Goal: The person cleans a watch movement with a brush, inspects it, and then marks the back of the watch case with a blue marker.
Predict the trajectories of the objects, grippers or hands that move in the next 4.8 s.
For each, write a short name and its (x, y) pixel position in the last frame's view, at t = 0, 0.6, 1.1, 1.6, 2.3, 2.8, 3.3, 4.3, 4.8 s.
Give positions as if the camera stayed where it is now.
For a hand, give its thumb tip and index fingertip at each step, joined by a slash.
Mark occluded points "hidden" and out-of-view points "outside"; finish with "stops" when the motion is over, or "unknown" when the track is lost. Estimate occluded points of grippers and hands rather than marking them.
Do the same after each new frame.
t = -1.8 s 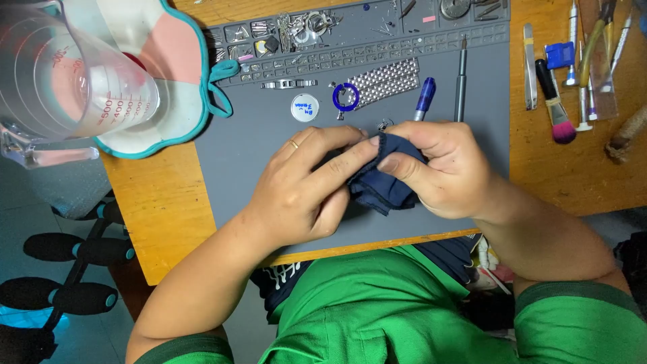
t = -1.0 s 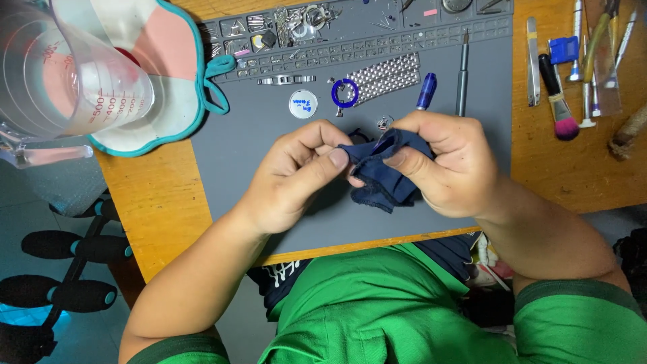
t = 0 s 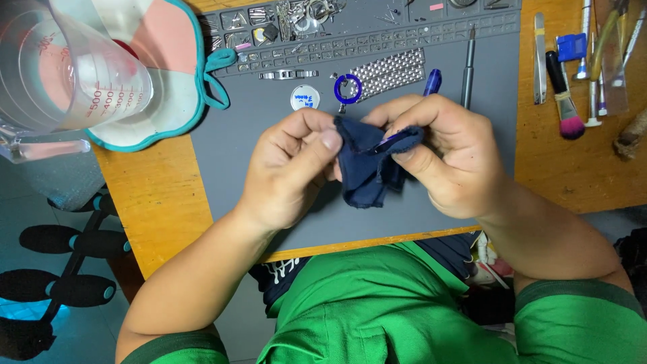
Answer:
navy blue cleaning cloth: (372, 162) (371, 159) (370, 164) (358, 158) (370, 150) (364, 162) (370, 160) (369, 182) (379, 178)
black watch dial: (396, 136) (382, 138) (386, 147) (369, 141) (366, 142) (362, 154) (370, 153) (372, 160) (374, 161)
left hand: (333, 137)/(338, 138) (334, 132)/(344, 144) (357, 168)/(364, 149) (331, 147)/(333, 140) (341, 149)/(342, 146) (348, 159)/(348, 155) (358, 164)/(359, 154) (351, 168)/(351, 169) (365, 181)/(365, 172)
right hand: (396, 147)/(393, 136) (391, 143)/(394, 129) (384, 156)/(394, 147) (391, 145)/(375, 135) (406, 137)/(396, 130) (369, 162)/(374, 149) (381, 156)/(383, 149) (374, 166)/(378, 160) (386, 163)/(391, 166)

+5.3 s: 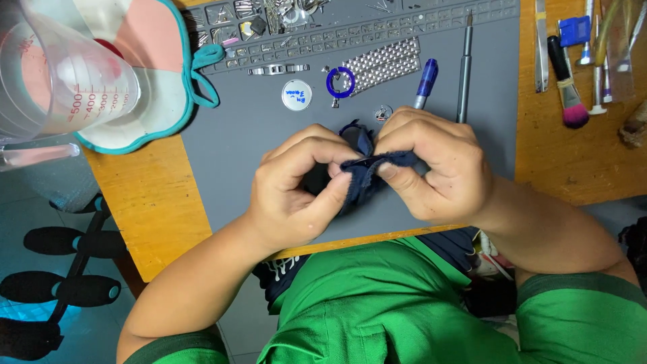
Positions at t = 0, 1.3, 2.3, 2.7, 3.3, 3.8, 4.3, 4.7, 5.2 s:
left hand: (352, 171)/(357, 160) (334, 163)/(342, 153) (347, 170)/(352, 159) (341, 163)/(349, 152) (347, 173)/(347, 161) (339, 169)/(340, 159) (339, 169)/(343, 161) (343, 178)/(343, 170) (342, 171)/(354, 158)
right hand: (383, 164)/(378, 156) (371, 167)/(372, 152) (381, 160)/(380, 148) (372, 163)/(373, 148) (386, 160)/(383, 149) (384, 156)/(381, 143) (380, 169)/(372, 150) (390, 168)/(382, 154) (385, 157)/(377, 152)

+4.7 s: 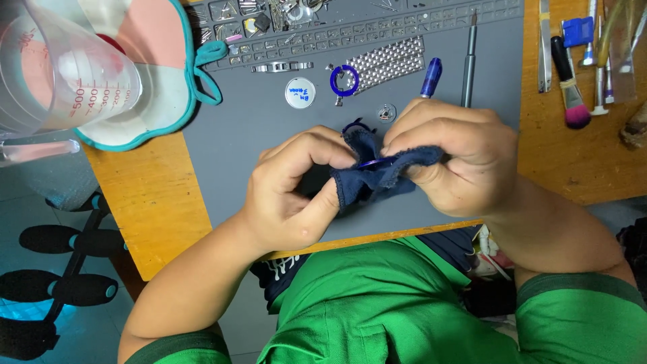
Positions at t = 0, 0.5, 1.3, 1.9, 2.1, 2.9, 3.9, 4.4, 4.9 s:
navy blue cleaning cloth: (378, 176) (375, 170) (377, 175) (384, 179) (403, 167) (379, 171) (636, 136) (605, 122) (605, 122)
black watch dial: (375, 163) (378, 154) (381, 156) hidden hidden (388, 160) (344, 152) (349, 155) (357, 171)
left hand: (348, 176)/(347, 168) (348, 169)/(359, 155) (355, 173)/(360, 164) (360, 183)/(364, 172) (364, 185)/(373, 174) (337, 156)/(356, 137) (362, 174)/(324, 125) (371, 182)/(335, 132) (378, 197)/(342, 148)
right hand: (396, 166)/(387, 152) (391, 155)/(382, 150) (381, 162)/(382, 146) (382, 166)/(373, 152) (420, 133)/(397, 140) (387, 159)/(390, 144) outside unknown

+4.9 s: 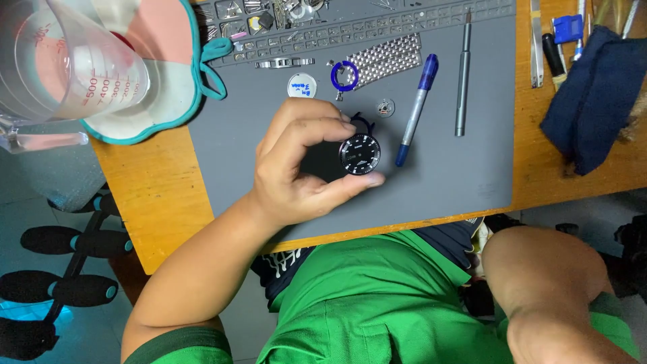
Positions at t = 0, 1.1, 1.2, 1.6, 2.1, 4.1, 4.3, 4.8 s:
black watch dial: (360, 154) (369, 161) (368, 164) (364, 142) (371, 144) (318, 63) (325, 71) (339, 71)
pink-bristled brush with black handle: (555, 63) (555, 63) (555, 63) (555, 63) (555, 63) hidden (496, 19) (411, 83)
left hand: (380, 180)/(346, 132) (380, 190)/(363, 132) (379, 192)/(364, 133) (374, 173)/(361, 116) (374, 172)/(371, 119) (309, 82)/(310, 32) (314, 85)/(325, 43) (336, 94)/(337, 51)
right hand: outside (416, 275)/(415, 245) (398, 209)/(397, 196) (372, 153)/(380, 151) (376, 160)/(380, 152) unknown

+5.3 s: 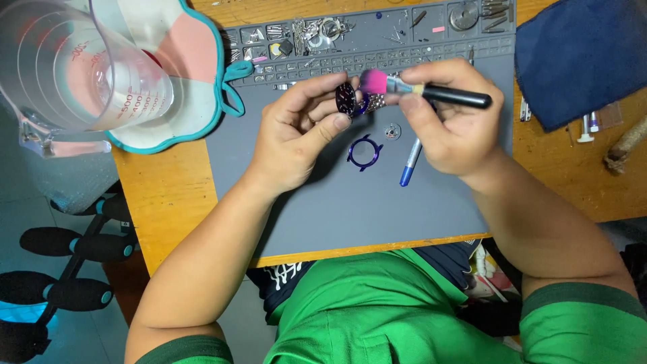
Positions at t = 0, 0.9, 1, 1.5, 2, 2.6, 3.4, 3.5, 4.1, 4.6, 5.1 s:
black watch dial: (346, 99) (354, 109) (352, 109) (347, 104) (351, 110) (352, 116) (355, 118) (356, 119) (357, 121) (358, 123) (348, 111)
pink-bristled brush with black handle: (426, 91) (423, 105) (415, 117) (425, 115) (406, 130) (428, 130) (437, 128) (432, 132) (426, 130) (429, 120) (405, 132)
left hand: (345, 121)/(342, 80) (351, 128)/(350, 87) (352, 130)/(351, 89) (341, 120)/(342, 79) (343, 124)/(355, 87) (341, 120)/(362, 95) (343, 124)/(364, 99) (343, 123)/(364, 99) (347, 126)/(366, 101) (348, 132)/(363, 101) (352, 132)/(355, 92)
right hand: (398, 99)/(403, 82) (399, 111)/(406, 91) (400, 120)/(401, 101) (405, 118)/(406, 99) (394, 132)/(394, 111) (409, 130)/(408, 112) (415, 126)/(414, 109) (412, 130)/(411, 112) (407, 128)/(406, 111) (409, 124)/(409, 107) (394, 130)/(394, 114)

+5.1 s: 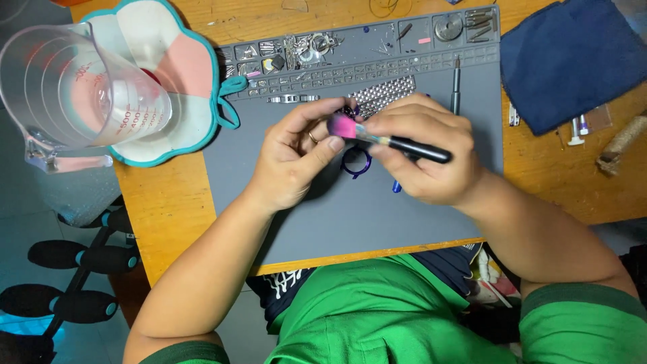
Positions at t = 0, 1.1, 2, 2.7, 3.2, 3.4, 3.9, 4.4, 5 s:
pink-bristled brush with black handle: (390, 142) (412, 130) (407, 124) (394, 149) (398, 125) (386, 154) (403, 140) (394, 134) (398, 147)
left hand: (340, 143)/(341, 105) (331, 138)/(338, 99) (341, 144)/(328, 105) (330, 136)/(331, 100) (317, 132)/(341, 115) (320, 129)/(343, 112) (321, 123)/(352, 117) (328, 133)/(337, 100) (344, 147)/(349, 107)
right hand: (377, 140)/(377, 125) (389, 132)/(389, 114) (387, 126)/(386, 113) (379, 143)/(376, 130) (381, 128)/(380, 115) (372, 155)/(368, 140) (380, 139)/(381, 130) (375, 134)/(376, 125) (381, 145)/(376, 136)

